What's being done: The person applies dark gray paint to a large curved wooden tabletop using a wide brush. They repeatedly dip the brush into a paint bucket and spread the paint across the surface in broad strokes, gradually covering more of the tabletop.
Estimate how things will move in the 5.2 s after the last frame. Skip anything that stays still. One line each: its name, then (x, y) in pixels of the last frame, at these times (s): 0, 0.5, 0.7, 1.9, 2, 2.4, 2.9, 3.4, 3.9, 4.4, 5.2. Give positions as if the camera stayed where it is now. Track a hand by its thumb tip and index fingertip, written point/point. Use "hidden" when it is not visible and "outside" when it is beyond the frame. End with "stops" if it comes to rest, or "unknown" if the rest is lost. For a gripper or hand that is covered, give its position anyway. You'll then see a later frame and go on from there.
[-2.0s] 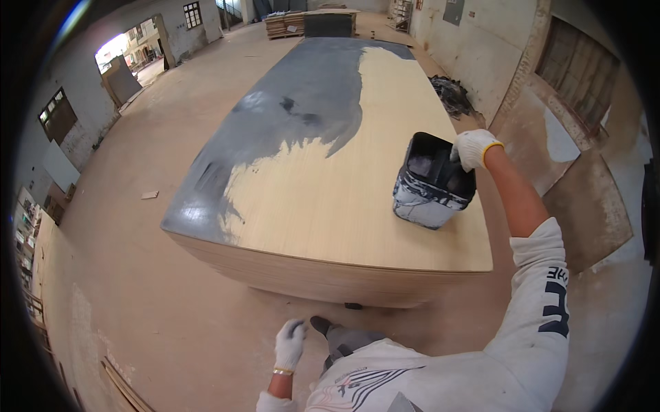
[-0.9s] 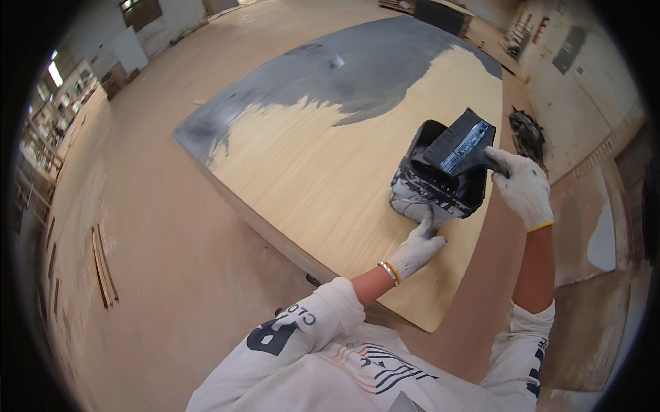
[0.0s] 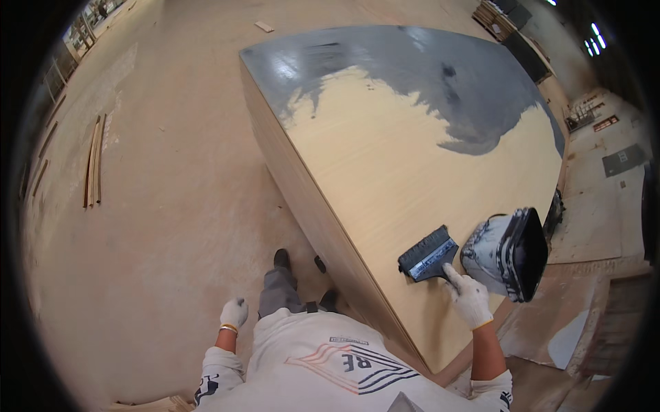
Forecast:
wide dark paint brush: (431, 257) (369, 97) (347, 123) (447, 137) (420, 128) (420, 163) (392, 109) (425, 106) (340, 89) (370, 81) (311, 95)
left hand: (244, 303)/(243, 300) (227, 253)/(229, 251) (215, 260)/(219, 259) (229, 263)/(232, 262) (228, 267)/(230, 266) (219, 266)/(221, 264) (217, 246)/(220, 244) (219, 266)/(223, 266) (214, 250)/(217, 248) (224, 271)/(228, 270) (230, 272)/(233, 270)
right hand: (447, 284)/(447, 266) (390, 110)/(385, 99) (380, 136)/(368, 122) (456, 150)/(457, 149) (433, 143)/(436, 141) (437, 184)/(440, 179) (411, 124)/(410, 120) (437, 119)/(437, 115) (366, 100)/(361, 89) (380, 91)/(380, 82) (341, 103)/(329, 93)

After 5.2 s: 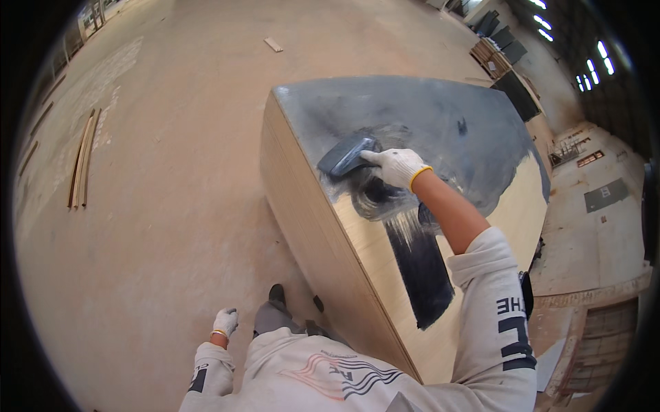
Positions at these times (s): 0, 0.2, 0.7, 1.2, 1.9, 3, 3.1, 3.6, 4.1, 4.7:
wide dark paint brush: (349, 157) (368, 221) (378, 252) (392, 287) (412, 314) (404, 309) (421, 335) (421, 334) (429, 360) (431, 360)
left hand: (235, 312)/(236, 309) (233, 320)/(234, 316) (249, 364)/(248, 358) (268, 387)/(265, 382) (272, 405)/(269, 400) (276, 411)/(273, 407) (274, 406)/(271, 401) outside outside/(274, 411) (264, 408)/(261, 402)
right hand: (378, 171)/(366, 156) (402, 226)/(384, 214) (416, 241)/(390, 242) (427, 270)/(404, 275) (446, 298)/(423, 305) (444, 292)/(420, 295) (454, 318)/(432, 324) (452, 322)/(430, 325) (459, 354)/(439, 355) (459, 352)/(440, 354)

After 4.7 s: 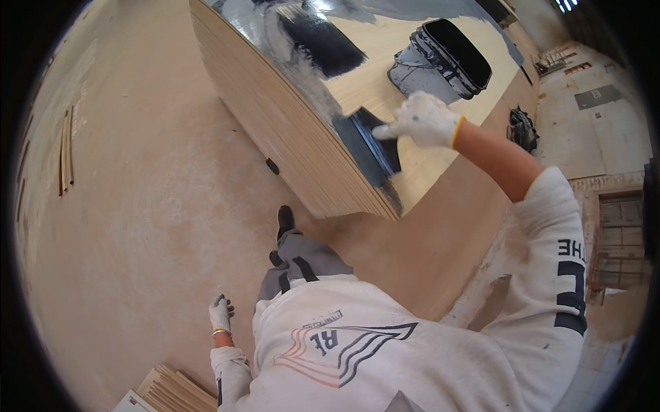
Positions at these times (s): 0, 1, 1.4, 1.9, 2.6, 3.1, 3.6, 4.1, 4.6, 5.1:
wide dark paint brush: (370, 144) (368, 115) (368, 103) (336, 34) (373, 26) (310, 12) (325, 26) (339, 15) (266, 5) (307, 4)
left hand: (223, 299)/(222, 293) (227, 288)/(227, 283) (227, 286)/(229, 284) (193, 216)/(195, 213) (173, 166)/(177, 165) (180, 168)/(185, 168) (175, 159)/(180, 159) (179, 158)/(184, 159) (169, 170)/(174, 172) (170, 162)/(175, 164)
right hand: (407, 125)/(379, 133) (411, 134)/(390, 112) (394, 130)/(396, 123) (344, 46)/(347, 49) (376, 34)/(380, 37) (324, 21)/(326, 23) (344, 29)/(343, 33) (347, 23)/(349, 27) (281, 11)/(281, 14) (323, 8)/(324, 11)

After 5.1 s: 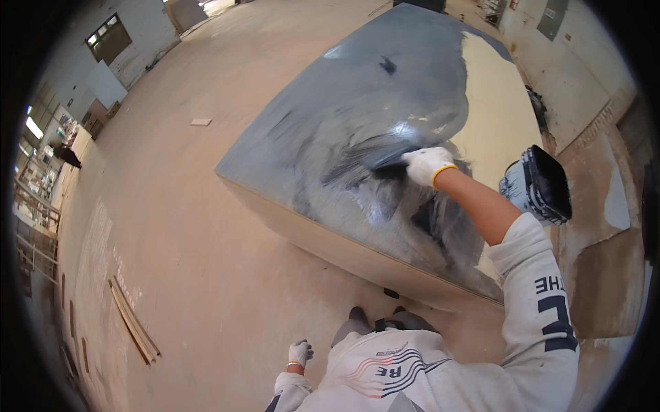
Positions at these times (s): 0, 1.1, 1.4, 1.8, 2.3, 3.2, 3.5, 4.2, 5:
wide dark paint brush: (390, 161) (397, 113) (454, 129) (463, 140) (451, 130) (443, 227) (503, 254) (528, 259) (542, 230)
left hand: (306, 341)/(308, 338) (313, 350)/(313, 347) (306, 338)/(306, 335) (312, 344)/(313, 342) (295, 340)/(293, 334) (323, 313)/(323, 307) (361, 343)/(359, 336) (514, 293)/(510, 280) (533, 218)/(525, 215)
right hand: (417, 167)/(410, 162) (412, 120)/(412, 120) (457, 140)/(459, 139) (473, 151)/(473, 150) (460, 138)/(460, 137) (464, 238)/(460, 234) (521, 265)/(514, 257) (535, 272)/(529, 268) (551, 237)/(545, 235)

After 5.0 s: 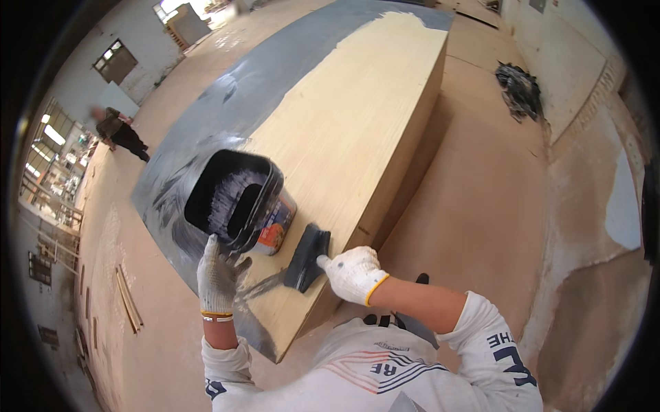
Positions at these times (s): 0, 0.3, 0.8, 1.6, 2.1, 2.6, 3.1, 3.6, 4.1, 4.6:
paint-smeared black bucket: (241, 204) (254, 193) (276, 149) (339, 69) (356, 49) (358, 49) (354, 54) stops
wide dark paint brush: (308, 259) (329, 224) (359, 102) (341, 74) (352, 69) (356, 53) (352, 45) (341, 19) (318, 159) (261, 200)
left hand: (210, 239)/(226, 235) (220, 231)/(234, 226) (245, 185)/(255, 183) (331, 82)/(331, 92) (349, 56)/(347, 68) (353, 75)/(352, 79) (365, 159)/(355, 157) (387, 246)/(370, 251) (432, 316)/(432, 317) (448, 297)/(449, 297)
right hand: (334, 272)/(334, 267) (357, 229)/(350, 227) (393, 120)/(383, 101) (357, 64)/(345, 67) (359, 60)/(354, 59) (367, 41)/(357, 43) (364, 35)/(353, 38) (368, 7)/(352, 3) (338, 140)/(324, 138) (275, 175)/(260, 181)

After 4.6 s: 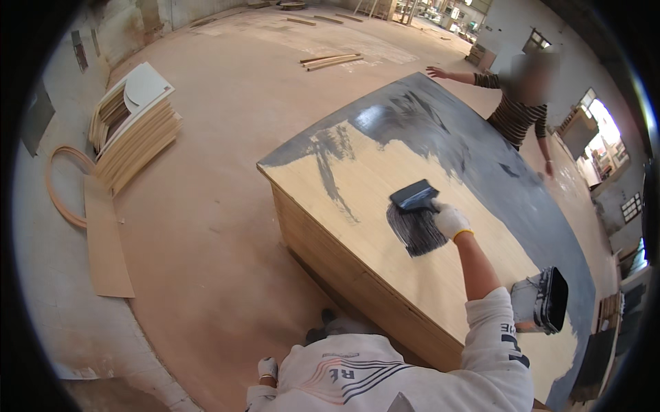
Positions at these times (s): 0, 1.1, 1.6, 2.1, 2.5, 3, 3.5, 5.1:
wide dark paint brush: (416, 198) (385, 176) (410, 201) (404, 193) (349, 182) (360, 168) (350, 142) (348, 205)
left hand: (273, 357)/(273, 358) (272, 357)/(271, 356) (255, 335)/(257, 335) (232, 319)/(234, 318) (243, 343)/(247, 343) (249, 356)/(252, 354) (255, 360)/(259, 360) (252, 359)/(256, 360)
right hand: (436, 213)/(432, 199) (409, 183)/(402, 176) (427, 215)/(427, 210) (421, 211)/(419, 201) (377, 192)/(371, 186) (384, 175)/(378, 168) (372, 146)/(365, 141) (373, 200)/(361, 191)

